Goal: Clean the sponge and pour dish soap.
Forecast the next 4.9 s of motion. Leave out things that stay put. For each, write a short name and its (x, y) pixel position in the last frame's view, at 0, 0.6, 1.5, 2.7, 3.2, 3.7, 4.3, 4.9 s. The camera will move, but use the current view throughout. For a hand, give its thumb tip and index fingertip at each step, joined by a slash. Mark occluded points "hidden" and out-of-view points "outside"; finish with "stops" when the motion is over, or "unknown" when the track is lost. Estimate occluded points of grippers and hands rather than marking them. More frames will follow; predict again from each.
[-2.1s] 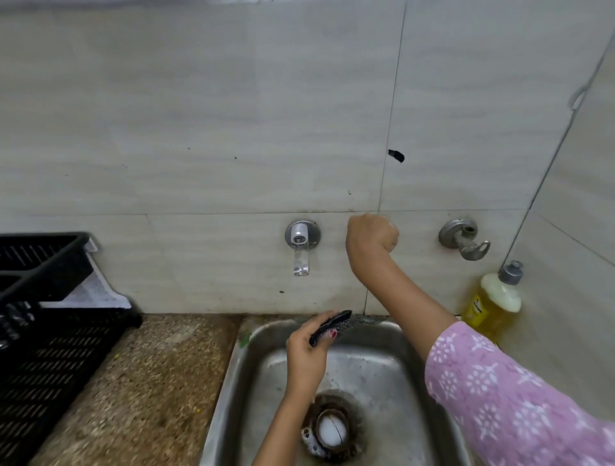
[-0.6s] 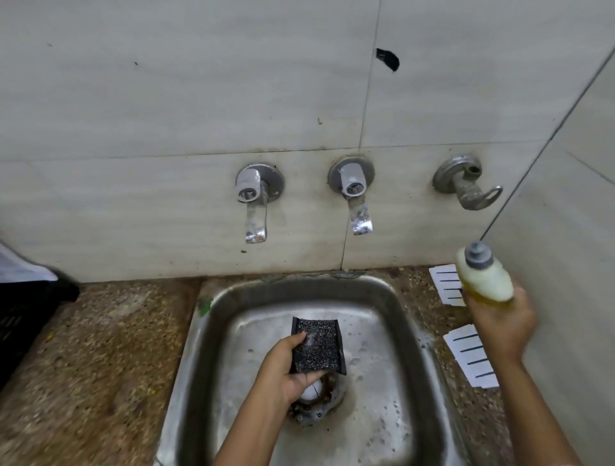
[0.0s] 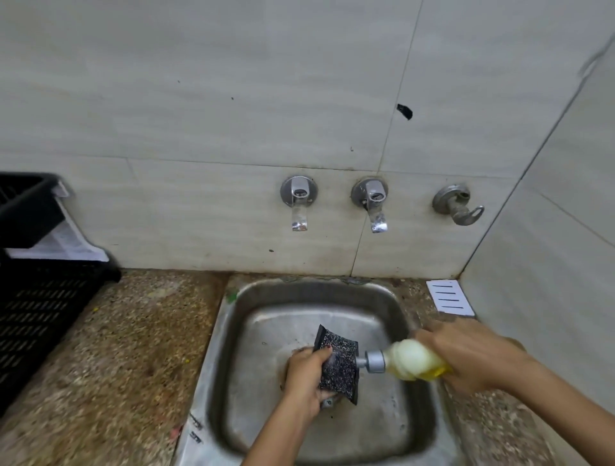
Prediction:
black scrub sponge: (339, 363) (343, 374) (354, 366) (349, 344) (355, 348) (336, 390) (209, 402) (149, 433)
yellow dish soap bottle: (423, 359) (414, 363) (432, 343) (472, 277) (463, 274) stops
left hand: (332, 356)/(336, 355) (337, 363)/(340, 361) (352, 353)/(351, 354) (354, 345)/(350, 339) (354, 357)/(358, 343) (312, 379)/(316, 366) (122, 409)/(129, 396) outside
right hand: (428, 360)/(405, 337) (431, 352)/(418, 344) (443, 335)/(427, 319) (459, 277)/(479, 276) (400, 331)/(399, 324) (338, 378)/(324, 379) (192, 410)/(195, 395) (133, 444)/(141, 421)

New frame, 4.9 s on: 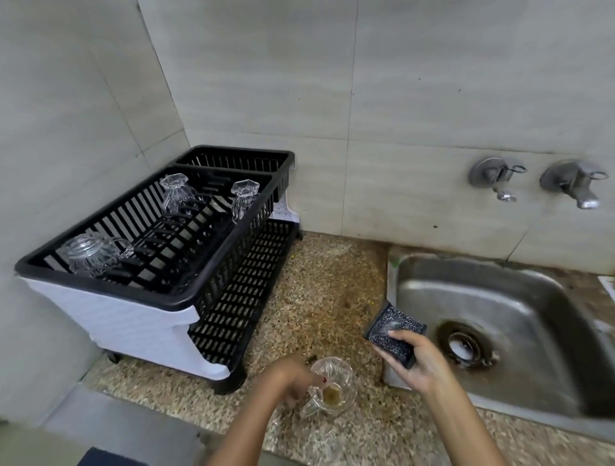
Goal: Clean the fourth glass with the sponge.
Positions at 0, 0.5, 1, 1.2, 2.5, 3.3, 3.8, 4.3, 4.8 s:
black scrub sponge: (395, 332) (402, 340) (439, 338) (478, 339) (536, 313) (541, 312) (547, 302) (551, 306) (565, 304)
clear glass cup with handle: (332, 384) (339, 375) (360, 336) (392, 318) (518, 310) (530, 306) (538, 291) (543, 291) (535, 296)
left hand: (327, 383)/(308, 386) (338, 371)/(332, 400) (363, 326)/(357, 343) (394, 314)/(391, 327) (505, 302)/(511, 322) (516, 304)/(517, 326) (543, 301)/(530, 330) (554, 301)/(529, 325) (532, 271)/(547, 295)
right hand: (386, 337)/(385, 324) (394, 341)/(398, 334) (428, 342)/(430, 333) (465, 343)/(468, 332) (554, 337)/(532, 314) (545, 323)/(532, 320) (540, 298)/(541, 293) (545, 297)/(541, 286) (550, 302)/(549, 300)

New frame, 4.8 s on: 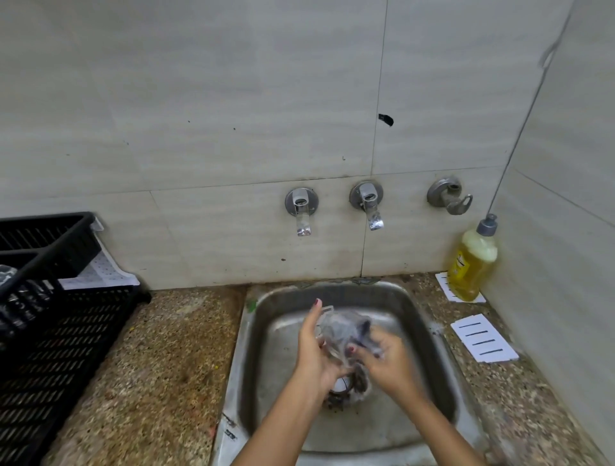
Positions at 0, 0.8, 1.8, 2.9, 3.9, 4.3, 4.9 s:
black scrub sponge: (362, 336) (357, 331) (362, 345) (363, 341) (358, 352) (353, 352) (345, 360)
clear glass cup with handle: (340, 332) (336, 332) (342, 338) (339, 347) (340, 349) (329, 345) (333, 350)
left hand: (332, 306)/(353, 327) (326, 301)/(350, 315) (355, 320)/(352, 316) (344, 322)/(355, 335) (358, 335)/(359, 339) (323, 332)/(351, 330) (331, 346)/(341, 330)
right hand: (352, 336)/(344, 337) (339, 339)/(332, 326) (340, 340)/(337, 324) (342, 342)/(339, 340) (337, 353)/(333, 352) (341, 356)/(340, 355) (328, 337)/(325, 329)

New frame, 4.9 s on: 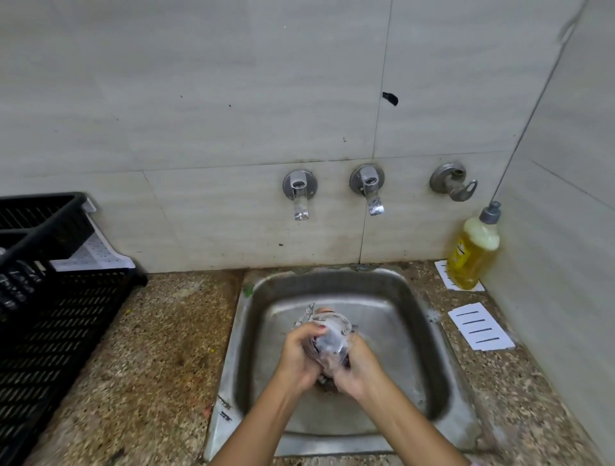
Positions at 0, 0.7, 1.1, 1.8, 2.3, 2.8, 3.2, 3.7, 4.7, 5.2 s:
black scrub sponge: (341, 348) (356, 359) (351, 350) (368, 319) (356, 336) (343, 320) (340, 315) (343, 315) (361, 319) (345, 332)
clear glass cup with handle: (329, 337) (344, 335) (340, 332) (318, 336) (339, 335) (333, 346) (335, 354) (334, 350) (332, 319) (331, 342)
left hand: (327, 334)/(338, 318) (351, 336)/(360, 307) (341, 305)/(352, 316) (299, 312)/(324, 311) (335, 313)/(346, 317) (335, 308)/(342, 315) (334, 307)/(348, 317) (338, 302)/(349, 317) (322, 304)/(350, 308) (321, 312)/(337, 322)
right hand: (324, 324)/(322, 317) (341, 323)/(329, 312) (335, 347)/(337, 346) (348, 330)/(358, 322) (332, 326)/(330, 316) (350, 333)/(341, 293) (343, 308)/(336, 294) (347, 307)/(337, 295) (352, 309)/(357, 297) (334, 330)/(325, 308)

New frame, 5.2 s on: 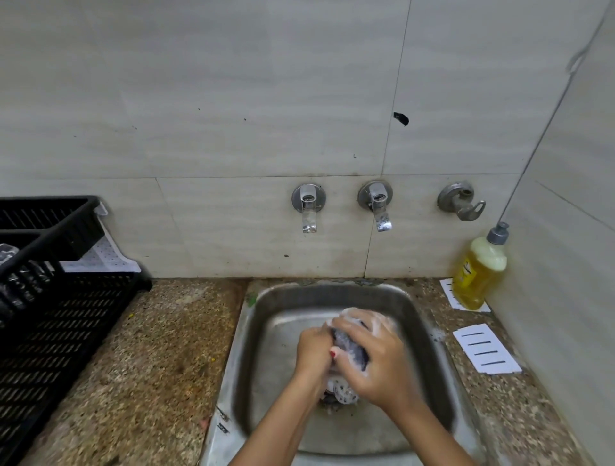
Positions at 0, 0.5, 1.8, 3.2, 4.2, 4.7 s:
black scrub sponge: (350, 346) (370, 357) (372, 335) (364, 339) (366, 319) (406, 344)
clear glass cup with handle: (334, 356) (345, 332) (342, 344) (334, 351) (348, 351) (363, 353)
left hand: (325, 324)/(341, 336) (358, 322)/(346, 349) (348, 311)/(365, 327) (337, 317)/(355, 332) (343, 321)/(364, 334) (354, 327)/(368, 343)
right hand: (338, 344)/(330, 321) (357, 319)/(350, 327) (356, 326)/(355, 308) (345, 331)/(349, 302) (340, 325)/(349, 315) (396, 324)/(387, 332)

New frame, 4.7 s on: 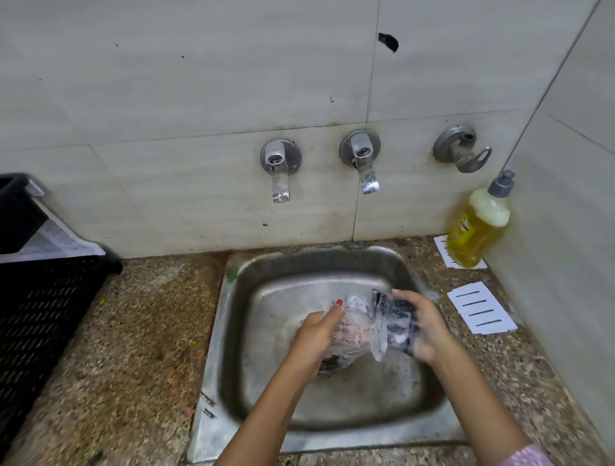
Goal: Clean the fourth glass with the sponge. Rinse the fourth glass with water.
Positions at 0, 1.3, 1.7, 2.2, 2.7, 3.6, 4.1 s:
black scrub sponge: (396, 324) (470, 294) (476, 296) (484, 300) stops
clear glass cup with handle: (351, 330) (348, 335) (344, 292) (343, 285) (344, 275) (344, 234) (350, 239)
left hand: (340, 303)/(356, 318) (341, 313)/(353, 322) (344, 276)/(349, 280) (339, 270)/(346, 274) (343, 260)/(350, 265) (345, 216)/(349, 217) (343, 208)/(362, 218)
right hand: (386, 295)/(376, 304) (462, 305)/(461, 307) (368, 148)/(376, 149) (357, 142)/(365, 134) (363, 155)/(365, 146) (383, 150)/(388, 125) (354, 212)/(341, 216)

